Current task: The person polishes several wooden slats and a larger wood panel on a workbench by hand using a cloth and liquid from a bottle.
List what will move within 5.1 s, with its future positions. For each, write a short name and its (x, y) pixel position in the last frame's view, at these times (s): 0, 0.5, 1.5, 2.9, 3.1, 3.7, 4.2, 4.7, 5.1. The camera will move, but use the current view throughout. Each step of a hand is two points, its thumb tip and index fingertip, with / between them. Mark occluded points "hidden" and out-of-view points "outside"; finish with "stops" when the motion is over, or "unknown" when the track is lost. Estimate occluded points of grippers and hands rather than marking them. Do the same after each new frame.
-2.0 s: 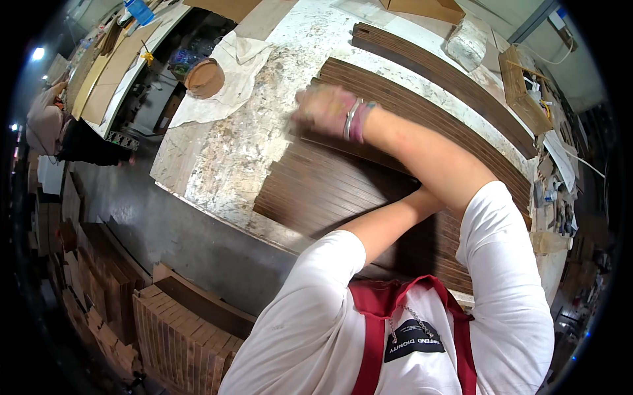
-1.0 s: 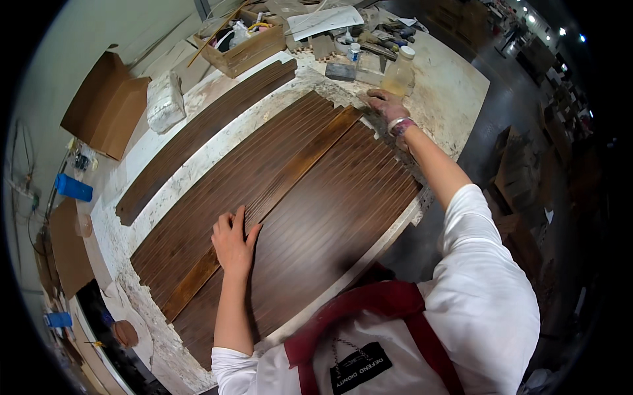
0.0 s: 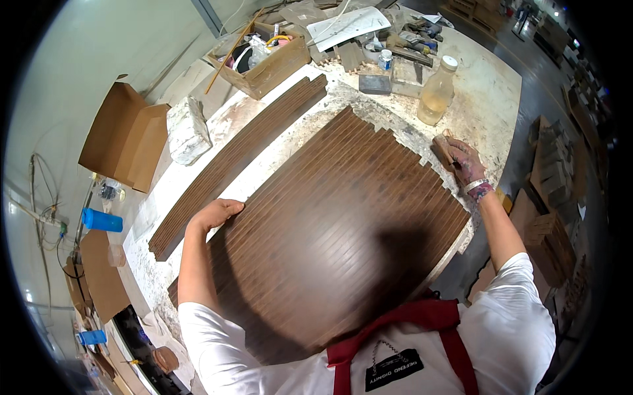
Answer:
small sanding block: (443, 152) (404, 128) (392, 122) (162, 288) (168, 310) (178, 317) (319, 122) (392, 125) (429, 133)
brown wooden slat: hidden (243, 163) (294, 212) (260, 250) (246, 246) (258, 237) (256, 245) (273, 226) (262, 206)
left hand: (240, 202)/(241, 203) (236, 188)/(233, 171) (290, 235)/(275, 209) (280, 204)/(275, 197) (266, 209)/(261, 206) (276, 220)/(268, 210) (281, 238)/(262, 221) (276, 242)/(258, 226) (262, 230)/(244, 210)
right hand: (448, 144)/(441, 143) (411, 124)/(406, 120) (390, 119)/(394, 115) (166, 290)/(159, 282) (169, 309)/(163, 302) (180, 311)/(178, 314) (319, 129)/(321, 118) (388, 124)/(392, 118) (432, 127)/(428, 122)

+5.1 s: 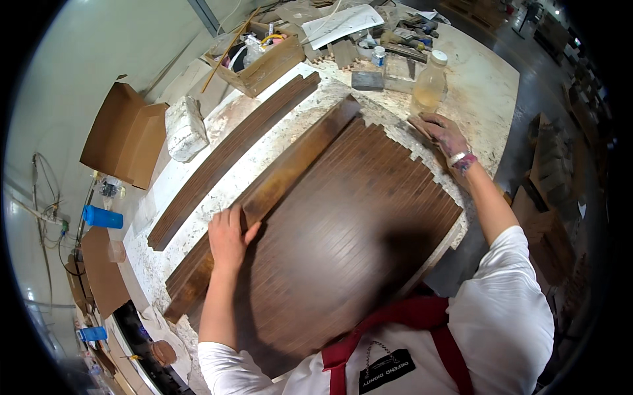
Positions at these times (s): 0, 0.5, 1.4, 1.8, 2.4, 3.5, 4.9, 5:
small sanding block: (421, 127) (419, 136) (396, 113) (366, 100) (190, 243) (166, 279) (370, 107) (376, 110)
brown wooden slat: hidden hidden (265, 188) (283, 197) (253, 238) (244, 232) (267, 203) (268, 203)
left hand: (255, 224)/(237, 204) (232, 187)/(231, 185) (236, 207)/(235, 199) (277, 226)/(269, 202) (285, 230)/(262, 212) (252, 210)/(245, 201) (269, 218)/(255, 200) (268, 218)/(255, 200)
right hand: (423, 122)/(421, 117) (422, 134)/(420, 130) (398, 108)/(397, 104) (364, 102)/(368, 95) (204, 247)/(196, 237) (170, 279)/(162, 276) (366, 107)/(372, 104) (370, 111)/(375, 108)

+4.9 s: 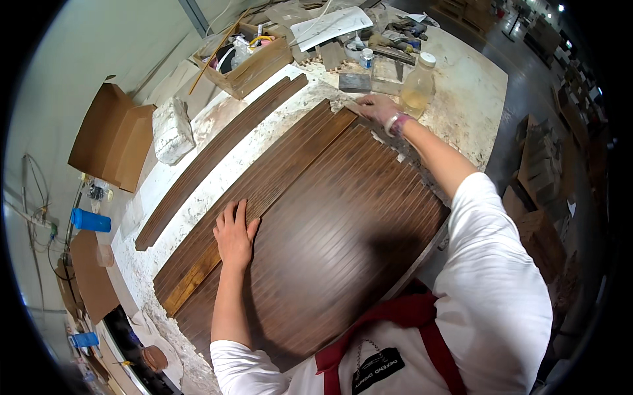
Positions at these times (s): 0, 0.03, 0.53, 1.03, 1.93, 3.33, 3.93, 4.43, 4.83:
small sanding block: (356, 108) (362, 111) (397, 116) (395, 127) (394, 120) (177, 339) (151, 300) (160, 303) (235, 173)
brown wooden slat: (254, 205) (255, 205) (220, 167) hidden hidden hidden hidden hidden hidden
brown wooden slat: hidden hidden hidden hidden (258, 198) (250, 250) (234, 249) (230, 245) (233, 242)
left hand: (256, 220)/(242, 202) (256, 220)/(241, 202) (225, 188)/(209, 167) (226, 181)/(224, 185) (225, 230)/(219, 223) (277, 233)/(263, 214) (247, 212)/(239, 205) (255, 224)/(241, 215) (252, 233)/(234, 220)
right hand: (353, 108)/(359, 105) (357, 112)/(362, 109) (400, 115)/(397, 108) (396, 120)/(396, 120) (397, 117)/(393, 112) (180, 335)/(176, 335) (155, 300)/(147, 294) (164, 302)/(163, 304) (240, 176)/(239, 161)

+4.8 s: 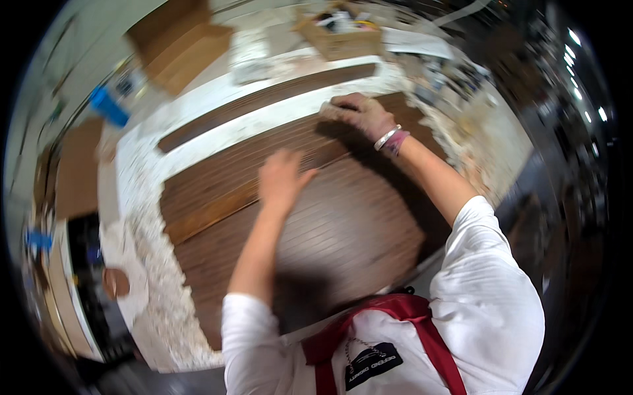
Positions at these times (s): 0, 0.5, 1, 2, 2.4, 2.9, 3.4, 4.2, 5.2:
small sanding block: (328, 111) (420, 112) (461, 143) (471, 155) (456, 139) (453, 148) (467, 165) (183, 286) (161, 248)
brown wooden slat: (289, 173) (316, 158) (311, 125) hidden hidden hidden hidden hidden hidden
brown wooden slat: hidden hidden hidden (262, 104) (306, 173) (306, 168) (306, 168) (306, 168) (304, 173)
glossy brown wooden slat: hidden hidden hidden (252, 103) (316, 197) (317, 210) (319, 209) (322, 209) (314, 210)
left hand: (314, 171)/(301, 153) (304, 176)/(292, 157) (301, 143)/(299, 123) (264, 98)/(251, 100) (309, 193)/(299, 163) (356, 220)/(353, 191) (360, 215)/(356, 190) (337, 215)/(332, 194) (335, 194)/(323, 175)
right hand: (336, 113)/(334, 104) (423, 109)/(422, 112) (465, 139)/(461, 137) (473, 153)/(471, 149) (461, 137)/(456, 135) (455, 149)/(453, 142) (473, 164)/(468, 159) (188, 283)/(186, 280) (165, 250)/(161, 243)

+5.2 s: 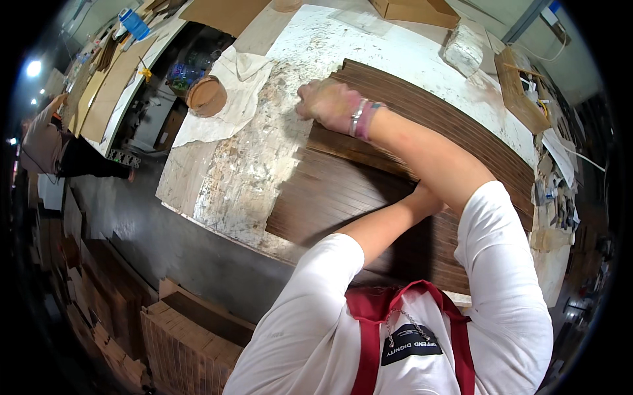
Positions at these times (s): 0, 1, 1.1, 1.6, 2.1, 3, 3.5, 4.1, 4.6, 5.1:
small sanding block: (303, 107) (528, 208) (530, 223) (376, 99) (327, 81) (314, 99) (340, 76) (539, 186) (534, 208) (529, 169)
brown wooden slat: (435, 158) (435, 156) (434, 157) (418, 157) (423, 157) (431, 140) (432, 139) (429, 135) (423, 132) (423, 134)
left hand: (462, 192)/(463, 172) (461, 178)/(469, 159) (462, 178)/(471, 159) (438, 159)/(438, 138) (451, 159)/(451, 143) (453, 146)/(455, 130) (452, 150)/(454, 131) (440, 145)/(442, 124) stops
right hand: (306, 111)/(305, 103) (530, 208)/(529, 209) (532, 222)/(531, 221) (387, 107)/(379, 94) (335, 83)/(332, 81) (330, 97)/(318, 91) (344, 82)/(336, 76) (541, 187)/(541, 186) (537, 205)/(535, 205) (530, 170)/(527, 170)

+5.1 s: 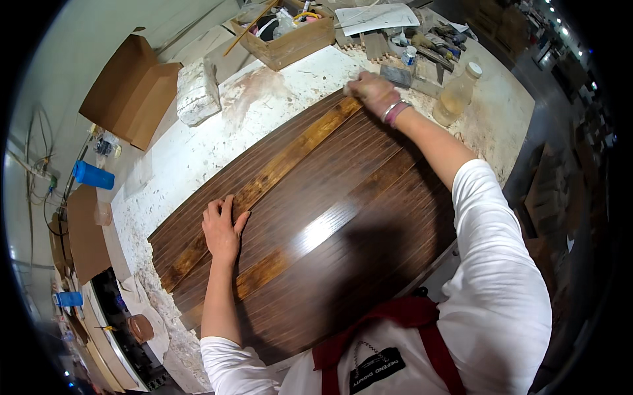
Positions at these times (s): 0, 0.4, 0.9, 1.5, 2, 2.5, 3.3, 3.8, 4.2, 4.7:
small sanding block: (350, 90) (378, 75) (439, 115) (428, 135) (447, 156) (456, 151) (378, 136) (169, 303) (153, 262) (192, 264)
brown wooden slat: (252, 191) (257, 183) (230, 145) hidden hidden hidden hidden hidden hidden hidden
glossy brown wooden slat: (314, 235) (314, 235) (314, 235) (304, 225) (301, 223) (291, 213) (284, 211) (298, 202) stops
left hand: (246, 213)/(229, 197) (243, 211)/(225, 194) (214, 161)/(210, 148) (308, 255)/(297, 223) (307, 253)/(299, 223) (288, 229)/(285, 215) (303, 221)/(297, 196) (314, 197)/(313, 185) (311, 200)/(298, 182) (312, 202)/(303, 193)
right hand: (351, 90)/(350, 93) (377, 74)/(377, 67) (441, 113)/(441, 107) (433, 133)/(432, 123) (449, 155)/(448, 153) (461, 147)/(456, 141) (380, 135)/(375, 125) (170, 299)/(166, 301) (158, 258)/(148, 253) (199, 264)/(190, 257)

